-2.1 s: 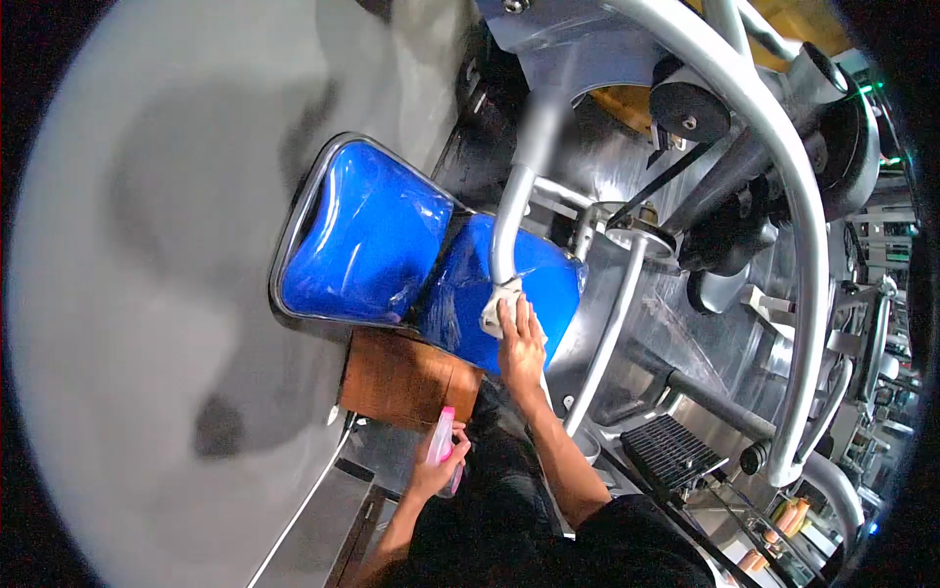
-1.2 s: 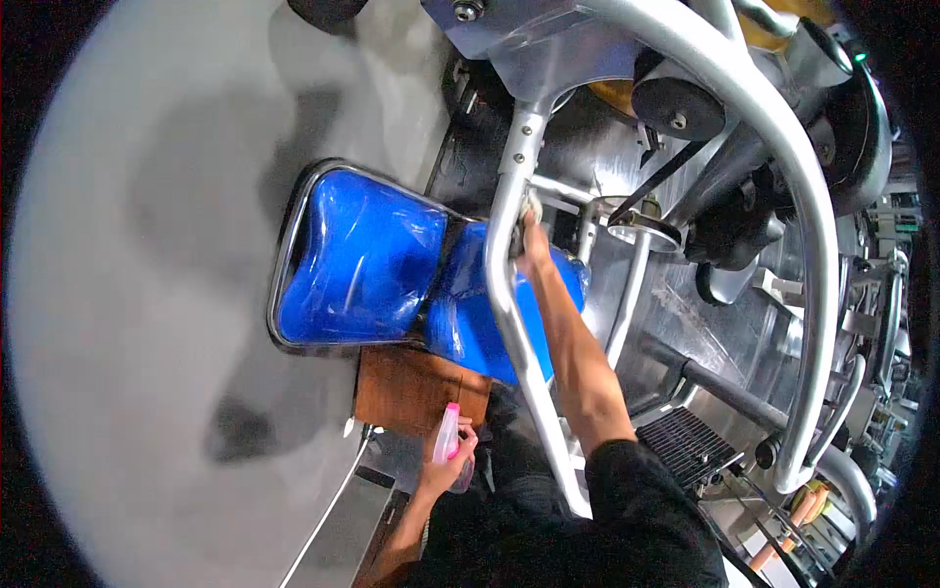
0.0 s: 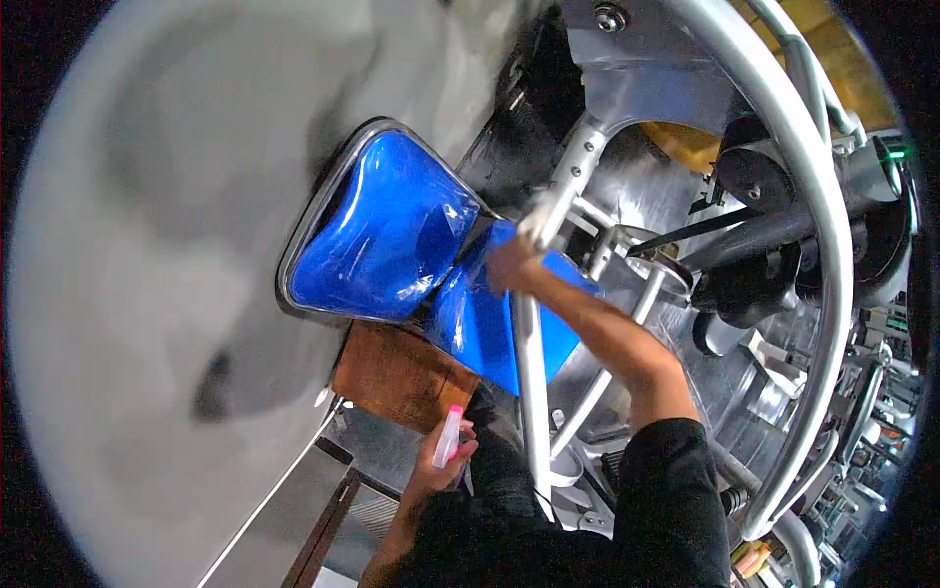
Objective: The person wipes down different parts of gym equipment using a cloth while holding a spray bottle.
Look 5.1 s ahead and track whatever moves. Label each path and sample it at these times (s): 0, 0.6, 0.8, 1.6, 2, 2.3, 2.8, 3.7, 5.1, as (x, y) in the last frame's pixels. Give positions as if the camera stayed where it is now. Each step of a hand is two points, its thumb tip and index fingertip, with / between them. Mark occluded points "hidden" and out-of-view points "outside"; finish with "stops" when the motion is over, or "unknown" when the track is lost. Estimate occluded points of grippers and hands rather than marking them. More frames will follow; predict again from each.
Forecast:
clear spray bottle with pink nozzle: (449, 445) (449, 453) (447, 453) (424, 522) (427, 538) (437, 539) (441, 498) (478, 451) (383, 553)
light gray cleaning cloth: (526, 234) (554, 170) (522, 220) (489, 447) (538, 421) (546, 434) (543, 321) (541, 302) (550, 486)
left hand: (473, 443)/(467, 423) (471, 450)/(464, 431) (468, 452)/(460, 433) (446, 523)/(442, 508) (448, 540)/(445, 525) (460, 541)/(458, 526) (465, 498)/(462, 482) (501, 447)/(498, 428) (406, 545)/(398, 521)
right hand: (502, 279)/(505, 273) (529, 194)/(532, 187) (507, 257)/(510, 254) (511, 464)/(504, 446) (530, 438)/(548, 418) (544, 443)/(562, 426) (544, 321)/(554, 305) (545, 314)/(546, 293) (563, 496)/(556, 479)

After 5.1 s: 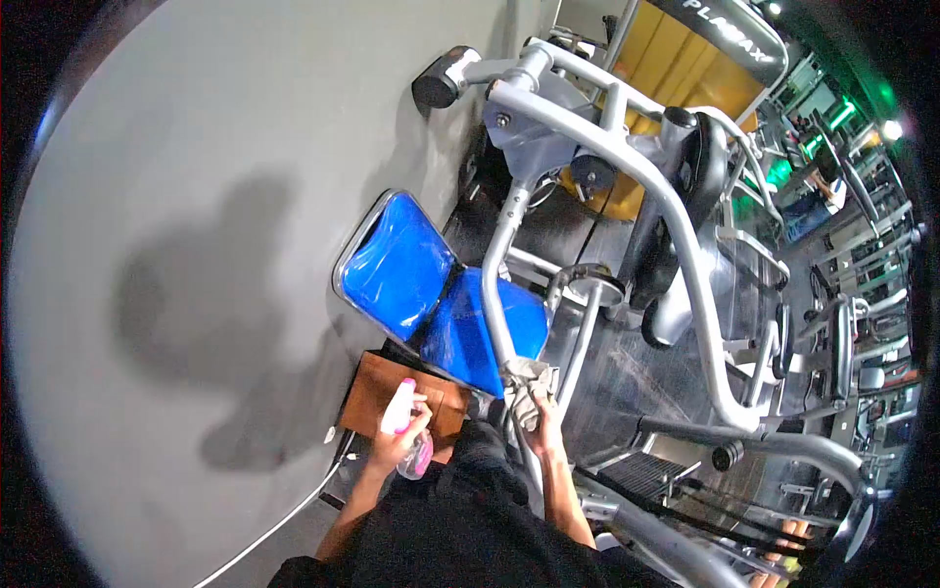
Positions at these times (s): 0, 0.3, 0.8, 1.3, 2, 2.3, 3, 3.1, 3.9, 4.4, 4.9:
clear spray bottle with pink nozzle: (405, 428) (413, 395) (422, 334) (473, 256) (487, 246) (449, 276) (438, 266) (438, 268) (450, 226) (435, 242) (462, 219)
light gray cleaning cloth: (526, 387) (544, 367) (583, 345) (586, 308) (533, 210) (512, 221) (499, 229) (498, 247) (517, 266) (520, 227) (529, 298)
left hand: (424, 413)/(418, 389) (429, 378)/(418, 349) (440, 319)/(422, 284) (496, 242)/(493, 240) (502, 246)/(497, 239) (469, 271)/(467, 265) (456, 262)/(454, 256) (457, 264)/(455, 258) (469, 224)/(470, 217) (456, 236)/(454, 233) (479, 213)/(471, 193)
right hand: (537, 389)/(530, 384) (557, 366)/(545, 361) (595, 337)/(582, 333) (593, 303)/(585, 297) (531, 210)/(538, 205) (516, 233)/(519, 222) (493, 237)/(491, 226) (502, 255)/(498, 245) (518, 261)/(521, 261) (519, 222)/(523, 214) (538, 291)/(531, 287)

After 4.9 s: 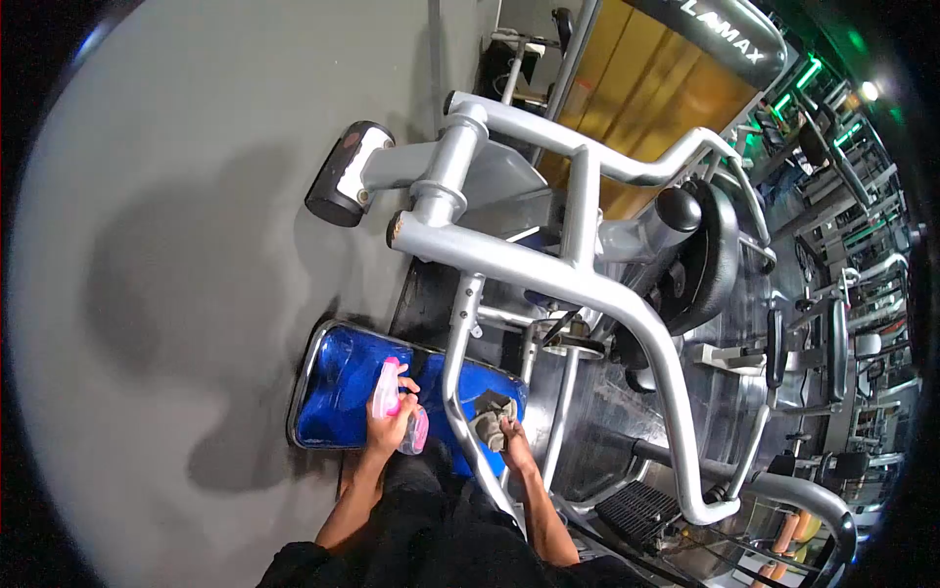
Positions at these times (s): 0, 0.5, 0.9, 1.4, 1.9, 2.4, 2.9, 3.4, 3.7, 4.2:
clear spray bottle with pink nozzle: (397, 404) (364, 375) (344, 428) (329, 416) (329, 259) (321, 243) (312, 258) (300, 274) (292, 269) (300, 274)
light gray cleaning cloth: (493, 420) (566, 388) (545, 394) (541, 348) (498, 198) (380, 151) (361, 163) (361, 141) (342, 217) (378, 164)
left hand: (415, 392)/(402, 362) (389, 361)/(372, 320) (358, 415)/(337, 372) (349, 395)/(325, 358) (359, 234)/(354, 222) (348, 228)/(346, 214) (335, 244)/(333, 231) (324, 258)/(323, 241) (318, 255)/(315, 239) (325, 261)/(323, 245)
right hand: (502, 414)/(495, 405) (581, 401)/(571, 381) (586, 404)/(550, 375) (562, 371)/(554, 335) (517, 204)/(518, 190) (400, 170)/(370, 144) (375, 173)/(356, 161) (366, 170)/(361, 141) (366, 194)/(347, 180) (406, 170)/(386, 168)

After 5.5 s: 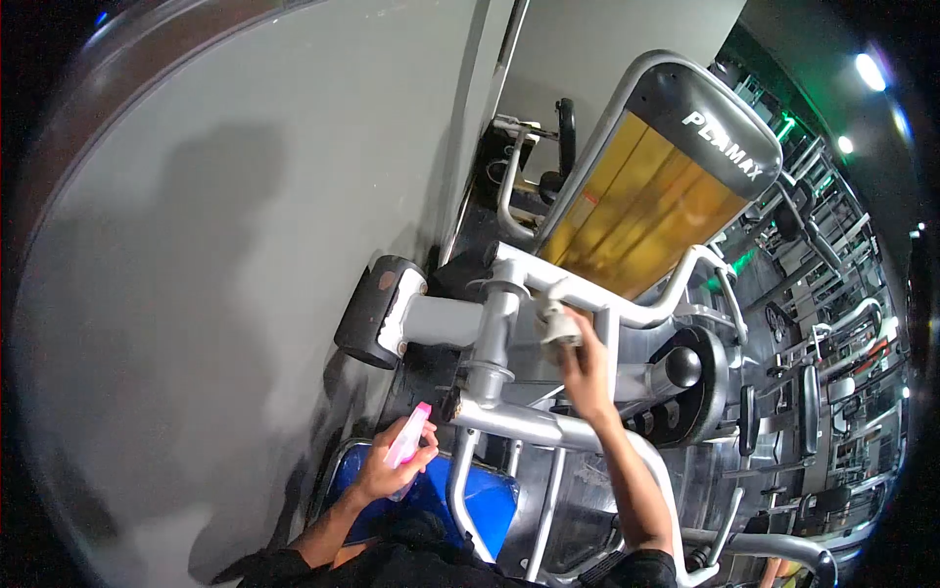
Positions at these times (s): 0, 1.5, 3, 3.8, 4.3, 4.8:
clear spray bottle with pink nozzle: (405, 448) (373, 467) (349, 459) (418, 472) (511, 479) (537, 469)
light gray cleaning cloth: (555, 323) (436, 305) (523, 307) (494, 319) (646, 416) (664, 466)
left hand: (434, 448)/(432, 426) (397, 462)/(390, 443) (375, 453)/(367, 431) (452, 473)/(447, 444) (535, 490)/(537, 449) (569, 460)/(565, 437)
right hand: (554, 346)/(553, 315) (442, 308)/(434, 286) (514, 336)/(525, 304) (516, 355)/(503, 322) (656, 430)/(664, 410) (672, 480)/(679, 462)

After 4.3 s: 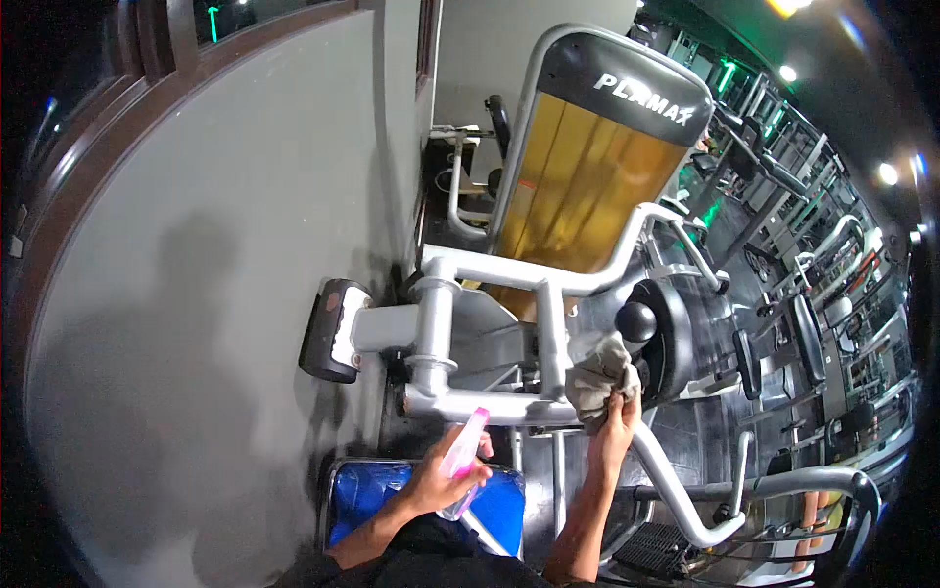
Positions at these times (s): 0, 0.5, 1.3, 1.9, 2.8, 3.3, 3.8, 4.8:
clear spray bottle with pink nozzle: (464, 460) (494, 448) (514, 449) (465, 457) (462, 428) (458, 428) (470, 429) (453, 435)
light gray cleaning cloth: (602, 378) (640, 425) (573, 370) (546, 303) (566, 346) (528, 290) (576, 369) (561, 331)
left hand: (490, 467)/(485, 427) (524, 434)/(517, 413) (543, 440)/(538, 427) (493, 453)/(492, 430) (489, 428)/(489, 411) (488, 427)/(487, 408) (500, 420)/(495, 399) (479, 415)/(471, 380)
right hand: (615, 389)/(621, 367) (652, 438)/(657, 419) (580, 402)/(579, 372) (560, 328)/(548, 306) (577, 362)/(573, 340) (541, 310)/(525, 295) (588, 391)/(588, 366) (573, 355)/(568, 321)

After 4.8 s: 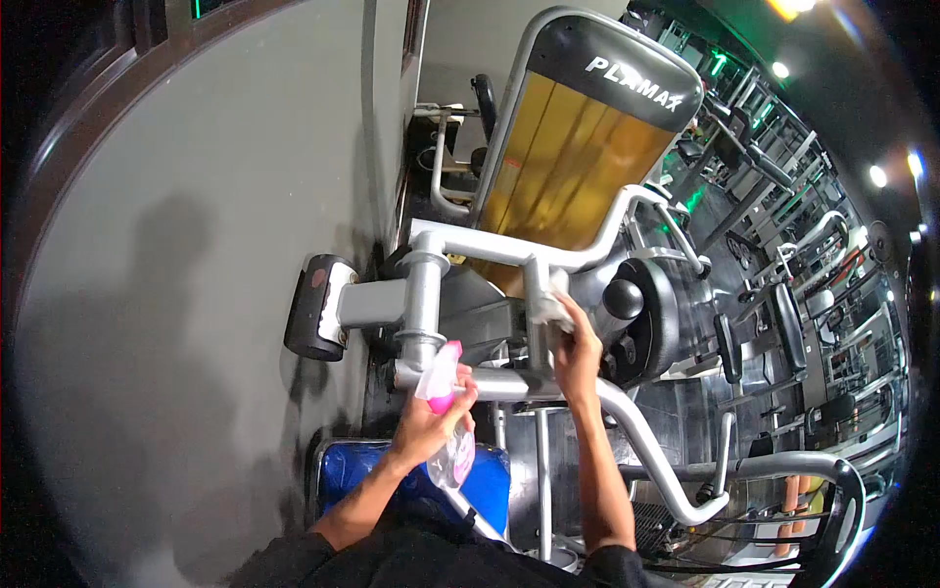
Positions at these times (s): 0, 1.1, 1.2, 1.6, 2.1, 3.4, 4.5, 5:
light gray cleaning cloth: (551, 306) (457, 327) (451, 345) (458, 335) (491, 314) (455, 353) (493, 309) hidden
left hand: (471, 389)/(462, 355) (465, 395)/(462, 374) (465, 396)/(462, 375) (466, 399)/(463, 376) (466, 401)/(462, 376) (464, 399)/(462, 375) (466, 404)/(463, 380) (461, 406)/(461, 379)
right hand: (562, 330)/(558, 296) (467, 325)/(449, 321) (460, 342)/(442, 339) (467, 333)/(452, 329) (492, 306)/(479, 299) (463, 354)/(441, 347) (496, 317)/(484, 313) (444, 340)/(442, 339)

